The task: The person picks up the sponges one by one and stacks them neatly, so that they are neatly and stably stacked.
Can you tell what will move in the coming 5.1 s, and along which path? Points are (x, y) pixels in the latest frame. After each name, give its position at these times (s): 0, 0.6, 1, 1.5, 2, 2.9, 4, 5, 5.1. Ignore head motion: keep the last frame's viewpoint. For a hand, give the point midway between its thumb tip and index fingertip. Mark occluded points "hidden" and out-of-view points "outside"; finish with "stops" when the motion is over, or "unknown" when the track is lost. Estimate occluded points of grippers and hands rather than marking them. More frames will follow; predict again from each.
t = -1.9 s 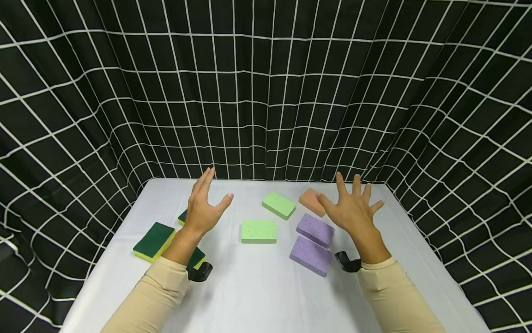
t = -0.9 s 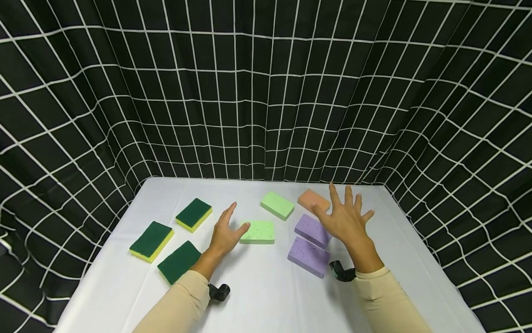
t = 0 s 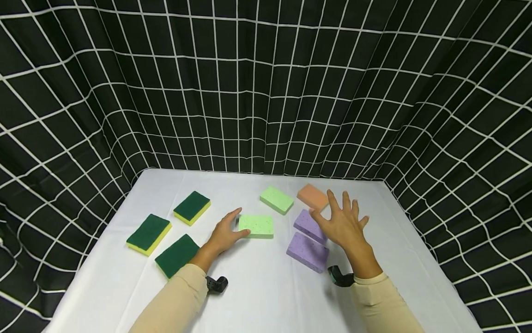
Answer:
purple sponge: (308, 253) (308, 253) (308, 253) (308, 253) (308, 253) (308, 252) (324, 239) (319, 229) (317, 227)
right hand: (326, 200) (326, 201) (335, 200) (350, 220) (339, 242) (326, 258) (344, 245) (341, 233) (339, 231)

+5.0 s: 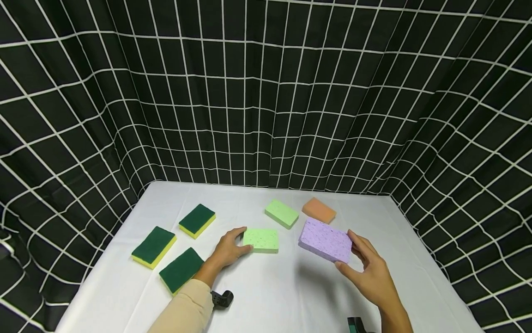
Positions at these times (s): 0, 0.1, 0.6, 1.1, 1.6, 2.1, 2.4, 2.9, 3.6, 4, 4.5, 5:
purple sponge: (325, 241) (322, 240) (310, 232) (296, 226) (284, 223) (277, 222) (273, 224) (266, 228) (263, 233) stops
right hand: (347, 246) (345, 244) (332, 236) (318, 231) (306, 226) (298, 225) (294, 226) (285, 229) (281, 233) stops

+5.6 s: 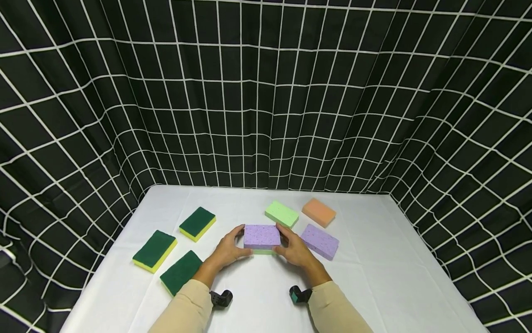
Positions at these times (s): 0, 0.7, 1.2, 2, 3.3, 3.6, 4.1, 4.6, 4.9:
right hand: (280, 236) (280, 236) (283, 229) (309, 212) (346, 213) (346, 215) (345, 222) (342, 231) (341, 234)

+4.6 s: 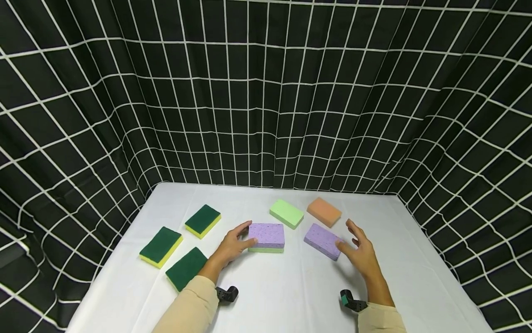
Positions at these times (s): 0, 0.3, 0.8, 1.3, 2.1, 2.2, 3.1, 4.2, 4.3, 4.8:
purple sponge: (323, 241) (323, 241) (323, 241) (324, 241) (331, 239) (333, 239) (342, 221) (320, 210) (315, 210) (298, 209)
right hand: (348, 231) (346, 234) (344, 241) (341, 245) (349, 243) (351, 242) (363, 225) (343, 215) (339, 213) (321, 211)

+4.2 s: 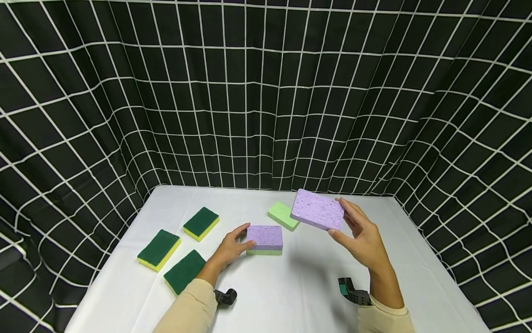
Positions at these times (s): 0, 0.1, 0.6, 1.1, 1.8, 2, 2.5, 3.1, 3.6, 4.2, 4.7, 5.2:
purple sponge: (318, 210) (313, 210) (296, 209) (284, 214) (273, 222) (270, 224) (267, 229) stops
right hand: (340, 216) (336, 214) (319, 212) (306, 216) (293, 222) (289, 224) (285, 227) stops

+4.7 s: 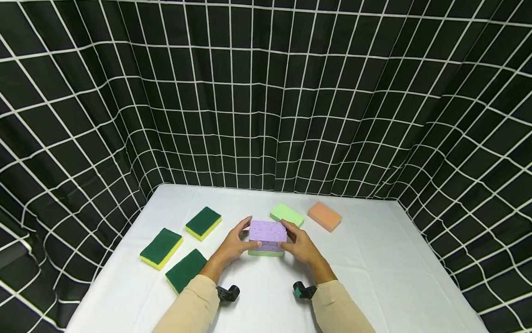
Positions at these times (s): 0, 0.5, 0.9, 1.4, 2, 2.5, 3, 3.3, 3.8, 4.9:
light green sponge: (287, 216) (287, 216) (287, 216) (287, 216) (287, 216) (287, 216) (287, 216) (293, 215) (293, 215) (308, 204)
right hand: (285, 232) (287, 231) (295, 220) (307, 202) (318, 189) (312, 203) (306, 216) (305, 220) (304, 222) (323, 210)

